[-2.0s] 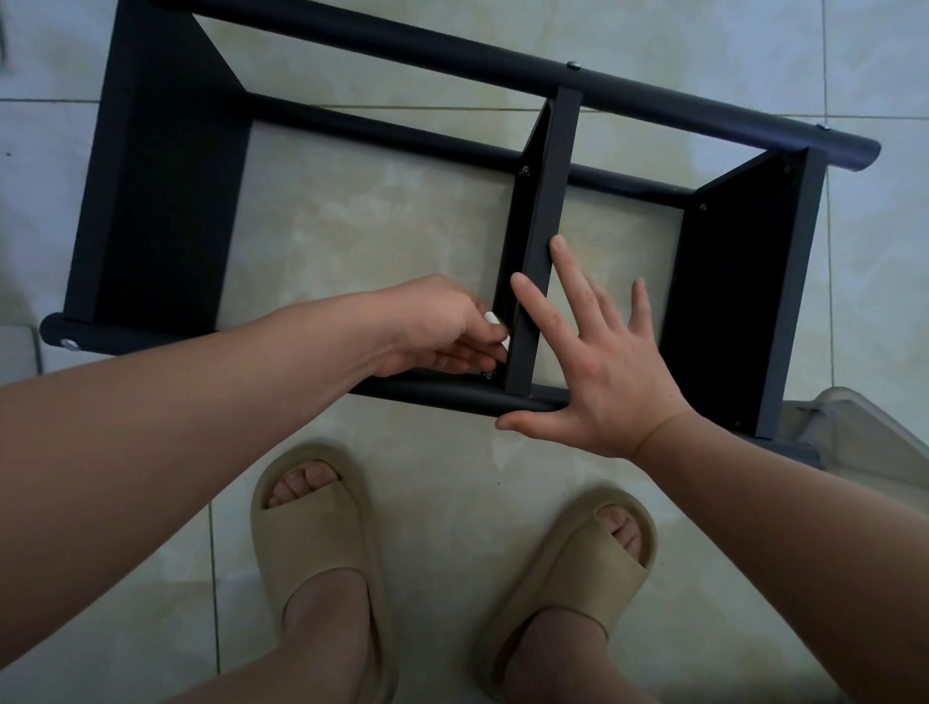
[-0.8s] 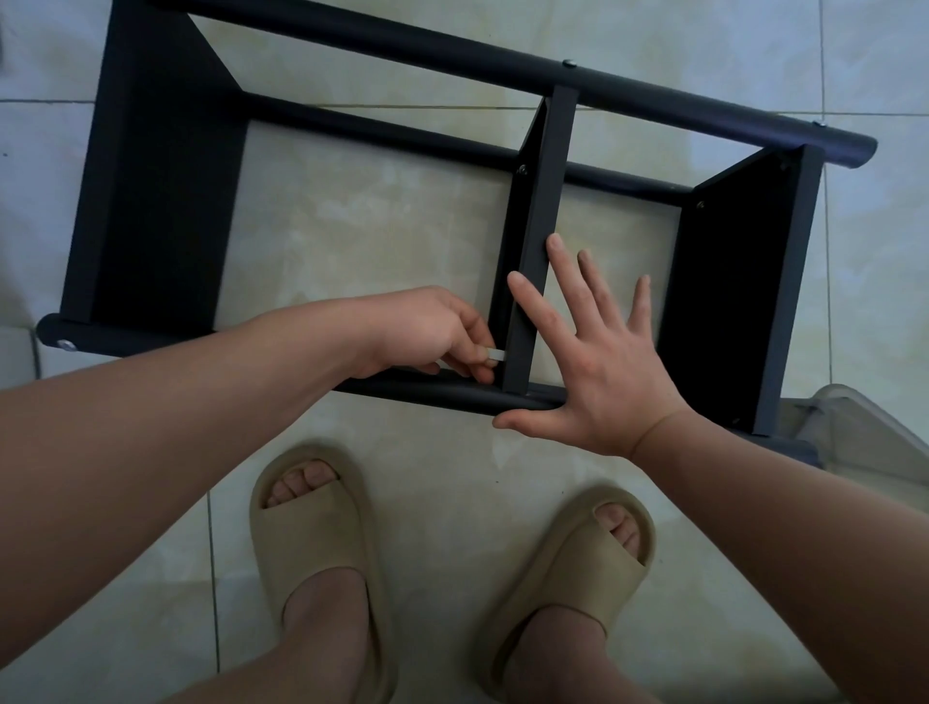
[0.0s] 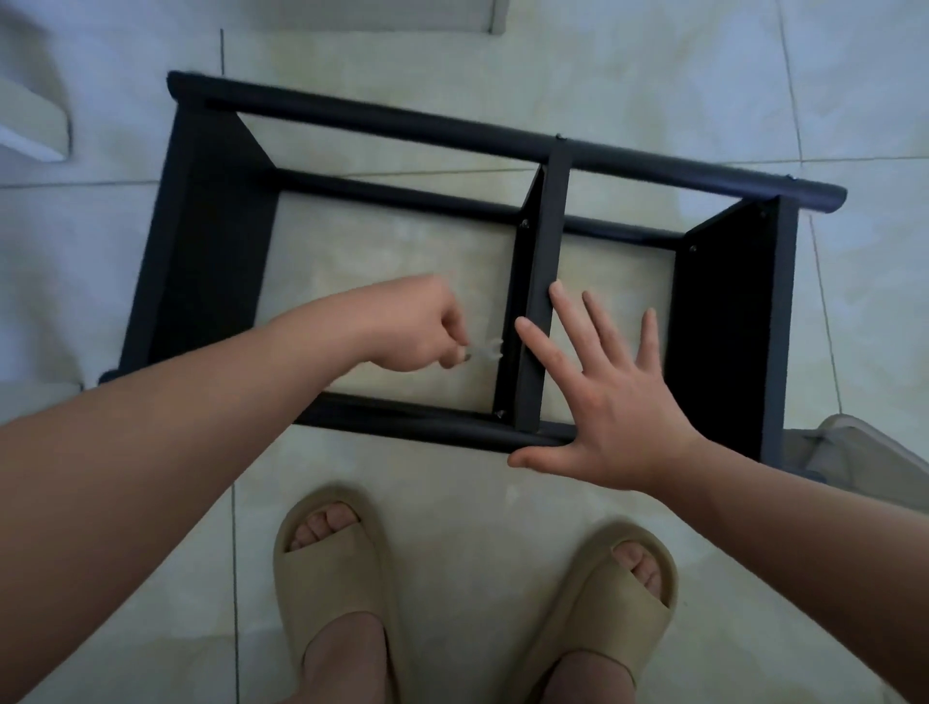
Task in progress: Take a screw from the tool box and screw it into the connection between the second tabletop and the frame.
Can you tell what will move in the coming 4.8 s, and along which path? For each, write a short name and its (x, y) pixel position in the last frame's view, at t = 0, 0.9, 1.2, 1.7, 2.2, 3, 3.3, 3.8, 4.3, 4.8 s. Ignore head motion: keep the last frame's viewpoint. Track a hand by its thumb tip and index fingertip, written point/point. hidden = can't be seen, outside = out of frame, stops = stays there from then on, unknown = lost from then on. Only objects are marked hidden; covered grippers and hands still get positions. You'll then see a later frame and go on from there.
black three-tier shelf frame: (534, 290) (538, 339) (518, 430) (554, 636) outside (577, 703) (581, 700) (584, 688) stops
small silver wrench: (480, 350) (508, 108) (432, 343) (487, 613) (495, 699) hidden hidden (556, 633) (556, 649) (553, 660)
left hand: (465, 359)/(466, 360) (476, 119)/(448, 171) (406, 353)/(383, 362) (452, 617)/(434, 626) outside (523, 686)/(526, 689) (535, 665)/(554, 696) (551, 636)/(551, 630) (548, 633)/(557, 650) (542, 621)/(551, 663)
right hand: (509, 457)/(519, 325) (678, 232)/(701, 198) (640, 490)/(647, 438) outside outside/(636, 650) outside/(596, 599) outside/(596, 591) outside/(596, 589) stops

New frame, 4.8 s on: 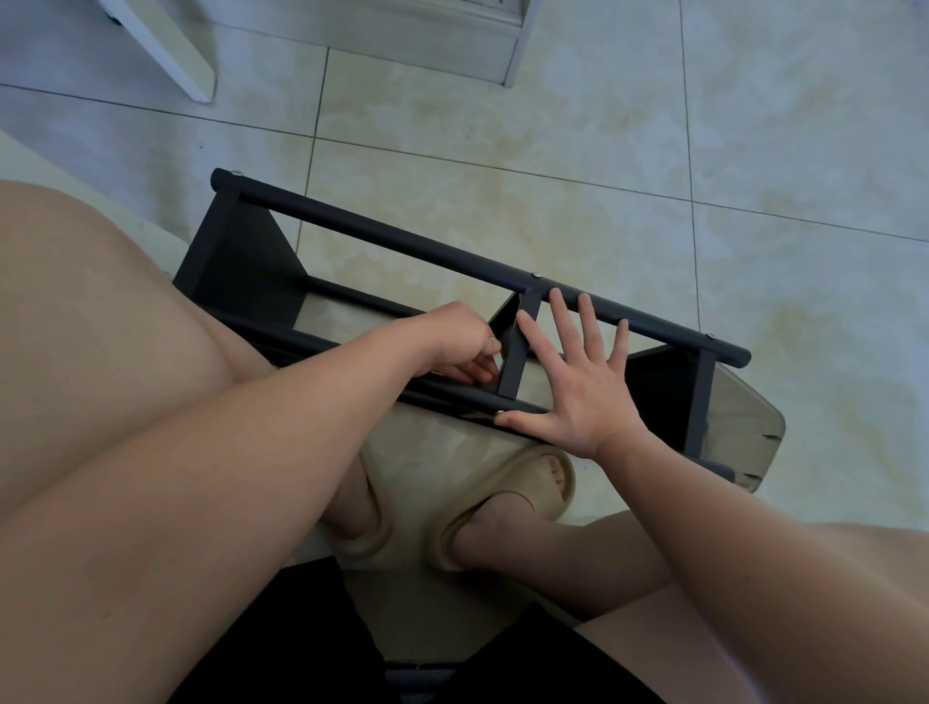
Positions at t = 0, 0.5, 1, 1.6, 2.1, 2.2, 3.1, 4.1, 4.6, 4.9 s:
small silver wrench: (496, 357) (500, 352) (499, 352) (493, 362) (488, 375) (487, 379) (498, 345) (497, 359) (495, 363) (492, 369)
left hand: (493, 342)/(495, 352) (500, 336)/(502, 352) (498, 338)/(499, 351) (481, 348)/(486, 361) (475, 373)/(479, 382) (474, 378)/(478, 385) (497, 344)/(501, 353) (487, 350)/(495, 359) (480, 355)/(490, 365) (473, 368)/(483, 378)

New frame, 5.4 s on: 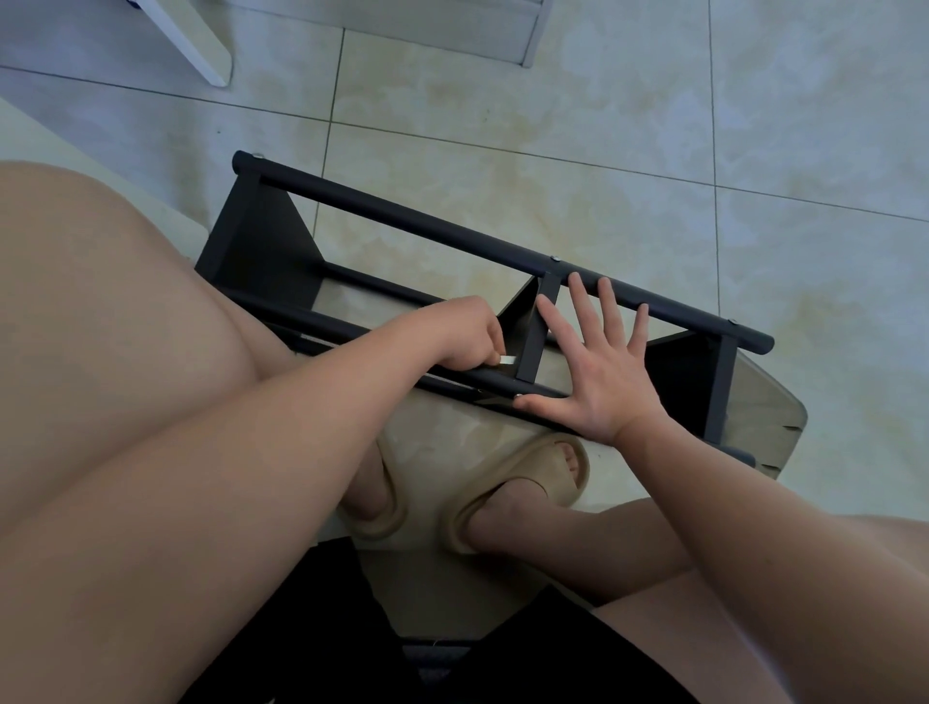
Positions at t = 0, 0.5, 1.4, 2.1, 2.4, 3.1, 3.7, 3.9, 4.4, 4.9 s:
black three-tier shelf frame: (530, 331) (530, 331) (530, 330) (530, 332) (529, 332) (529, 330) (517, 330) (521, 308) (541, 223) (518, 225)
small silver wrench: (505, 360) (512, 345) (517, 328) (516, 342) (513, 347) (505, 358) (499, 219) (502, 192) (503, 190) hidden
left hand: (495, 358)/(501, 360) (514, 334)/(514, 341) (516, 325)/(521, 337) (510, 328)/(516, 340) (502, 335)/(512, 347) (484, 350)/(479, 359) (474, 221)/(472, 232) (477, 196)/(479, 199) (479, 181)/(483, 188) (454, 253)/(452, 253)
right hand: (513, 394)/(542, 297) (512, 394)/(541, 297) (511, 393)/(541, 296) (510, 396)/(540, 299) (510, 395)/(540, 298) (514, 393)/(540, 294) (581, 289)/(597, 291) (583, 265)/(609, 270) (587, 270)/(596, 263) (549, 314)/(550, 305)

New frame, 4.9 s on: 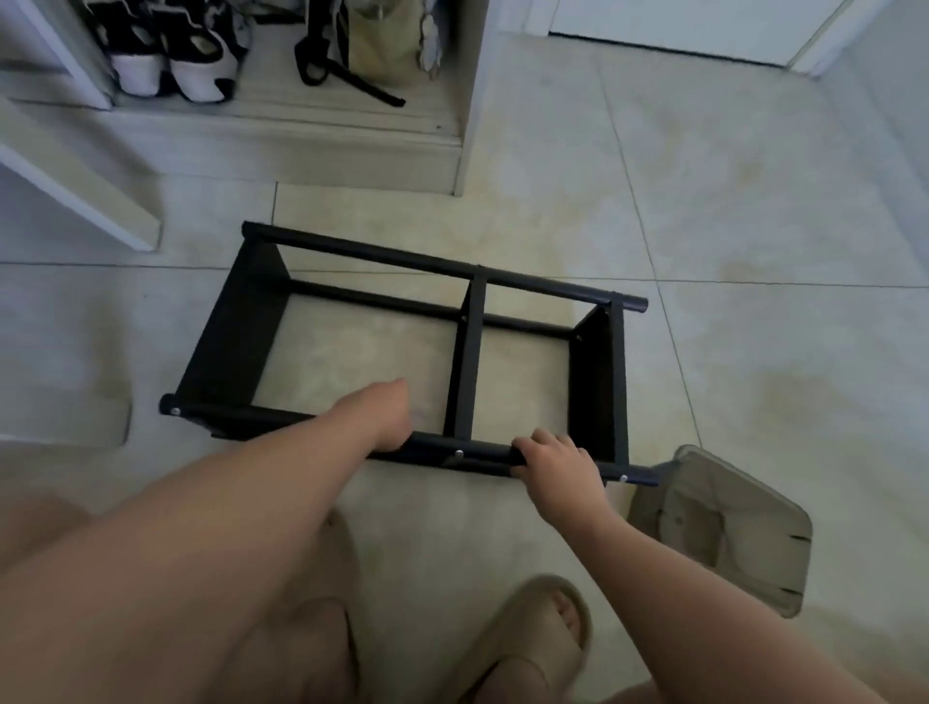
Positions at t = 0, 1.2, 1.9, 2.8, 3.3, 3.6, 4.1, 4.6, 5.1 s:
small silver wrench: hidden (443, 429) (446, 411) (448, 408) (446, 408) (444, 412) (442, 422) (441, 431) (437, 432)
left hand: (398, 412)/(396, 409) (437, 427)/(443, 424) (452, 410)/(451, 415) (452, 406)/(453, 412) (450, 407)/(449, 413) (445, 410)/(445, 416) (436, 421)/(437, 425) (435, 435)/(433, 439) (432, 432)/(436, 427)
right hand: (512, 461)/(512, 447) (446, 456)/(458, 384) stops

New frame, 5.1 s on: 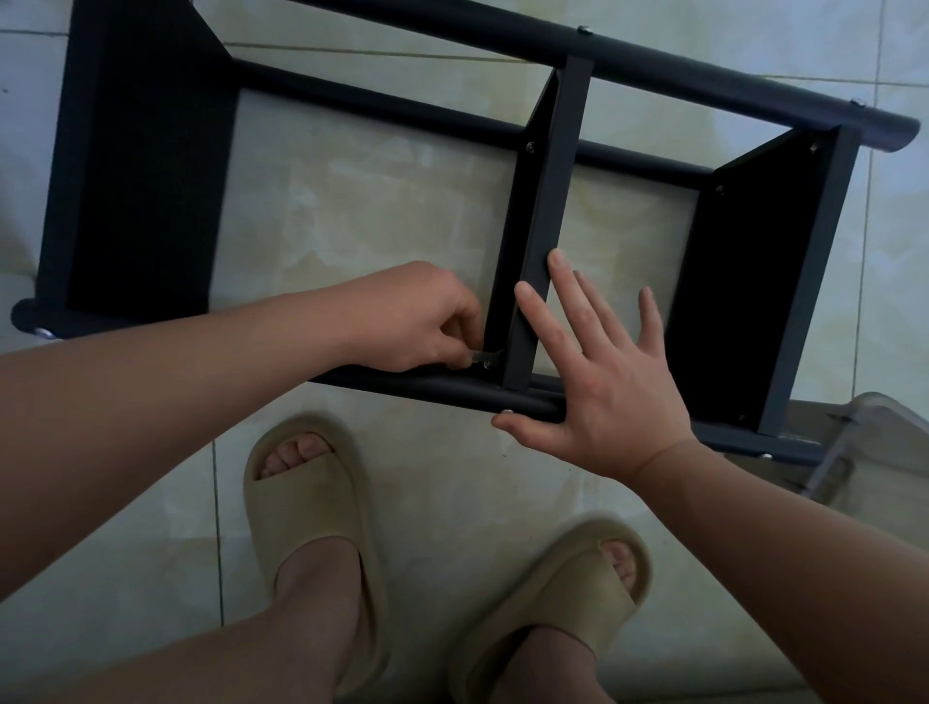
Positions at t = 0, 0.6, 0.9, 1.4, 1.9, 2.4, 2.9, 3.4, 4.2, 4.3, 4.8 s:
small silver wrench: (482, 357) (499, 316) (500, 306) (500, 310) (501, 316) (491, 327) (491, 345) (490, 359) (497, 322) stops
left hand: (474, 357)/(482, 351) (506, 320)/(508, 327) (503, 310)/(509, 317) (506, 310)/(510, 320) (511, 315)/(511, 332) (495, 319)/(498, 336) (480, 337)/(484, 350) (479, 362)/(478, 371) (504, 322)/(503, 327) stops

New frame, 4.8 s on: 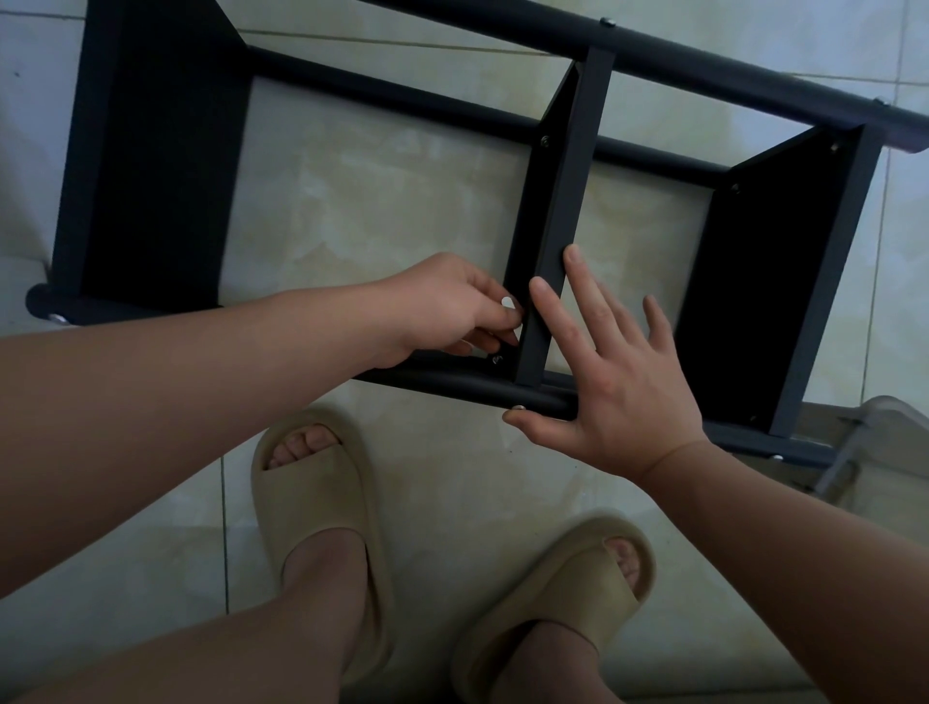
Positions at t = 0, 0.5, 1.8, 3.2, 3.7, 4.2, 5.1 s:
black three-tier shelf frame: (552, 218) (553, 218) (552, 218) (536, 248) stops
small silver wrench: (512, 315) (514, 315) (507, 337) (644, 316) (923, 506) outside outside
left hand: (521, 314)/(522, 319) (521, 314)/(521, 319) (498, 322)/(499, 335) (553, 250)/(545, 270) outside (908, 507)/(879, 507) (892, 434)/(827, 403)
right hand: (507, 404)/(541, 280) (506, 404)/(541, 280) (506, 403)/(541, 278) (573, 392)/(632, 258) outside outside outside

